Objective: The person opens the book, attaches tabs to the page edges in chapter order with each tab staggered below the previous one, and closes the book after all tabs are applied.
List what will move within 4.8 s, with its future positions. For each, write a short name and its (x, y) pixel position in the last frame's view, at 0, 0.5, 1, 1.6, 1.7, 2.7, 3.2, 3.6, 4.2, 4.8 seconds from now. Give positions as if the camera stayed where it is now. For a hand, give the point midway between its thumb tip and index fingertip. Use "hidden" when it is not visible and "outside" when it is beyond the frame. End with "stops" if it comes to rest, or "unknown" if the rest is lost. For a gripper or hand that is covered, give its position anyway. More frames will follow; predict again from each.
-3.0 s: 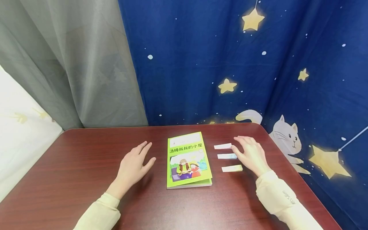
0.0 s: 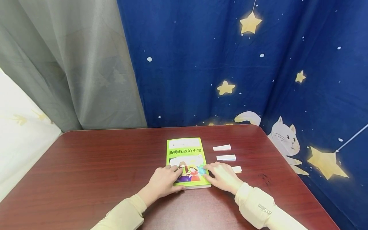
green illustrated paperback book: (187, 163) (188, 163) (187, 162) (187, 162) (186, 162) (171, 162) stops
left hand: (180, 181) (179, 181) (184, 179) (173, 165) (171, 164) (147, 168) (166, 178) (174, 182) (173, 180) (169, 178)

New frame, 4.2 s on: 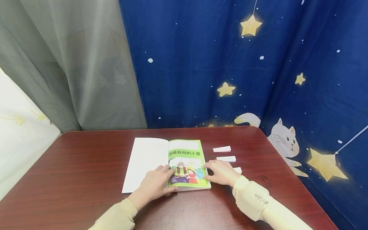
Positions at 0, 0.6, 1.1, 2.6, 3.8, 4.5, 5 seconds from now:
left hand: (173, 181) (169, 178) (168, 176) (147, 167) (140, 173) (144, 178) (143, 179)
right hand: (201, 174) (202, 175) (201, 174) (201, 174) (201, 174) (195, 165) (171, 154)

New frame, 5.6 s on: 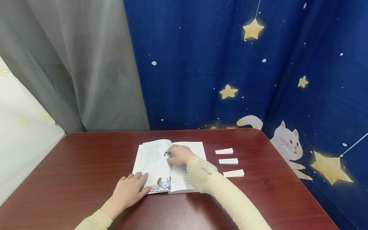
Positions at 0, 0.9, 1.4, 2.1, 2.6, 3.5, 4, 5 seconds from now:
right hand: (164, 157) (160, 159) (161, 161) (166, 171) (166, 176) (166, 181) (166, 186) (168, 190)

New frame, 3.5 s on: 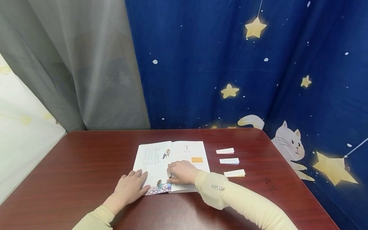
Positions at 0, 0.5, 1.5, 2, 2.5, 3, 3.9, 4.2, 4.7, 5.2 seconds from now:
left hand: (144, 181) (144, 181) (145, 181) (144, 181) (144, 181) (144, 181) (161, 161) (175, 152) (192, 146) (203, 147)
right hand: (166, 180) (166, 186) (168, 190) (168, 191) (168, 191) (167, 189) (192, 172) (204, 162) (222, 151) (228, 149)

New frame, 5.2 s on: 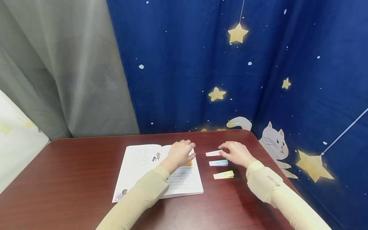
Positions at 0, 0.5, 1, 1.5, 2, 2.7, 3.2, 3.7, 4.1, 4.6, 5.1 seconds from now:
pink page tab: (214, 153) (214, 153) (214, 153) (214, 153) (213, 153) (214, 154) (213, 155) (213, 156) (213, 153) (207, 152) (200, 154)
left hand: (191, 150) (199, 152) (201, 153) (203, 155) (203, 156) (203, 155) (203, 154) (204, 153) (203, 152) (196, 152) (187, 153)
right hand: (216, 151) (216, 150) (214, 150) (214, 151) (213, 153) (213, 154) (214, 155) (214, 155) (214, 154) (209, 151) (202, 152)

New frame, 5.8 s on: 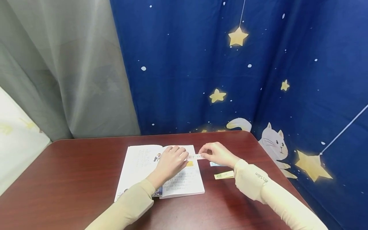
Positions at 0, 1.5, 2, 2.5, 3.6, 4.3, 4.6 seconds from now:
pink page tab: (195, 157) (193, 161) (193, 163) (193, 164) (191, 163) (203, 156) (209, 153)
left hand: (183, 158) (180, 164) (180, 165) (181, 165) (180, 165) (186, 159) (191, 155)
right hand: (197, 155) (196, 161) (196, 161) (196, 163) (196, 163) (210, 155) (217, 153)

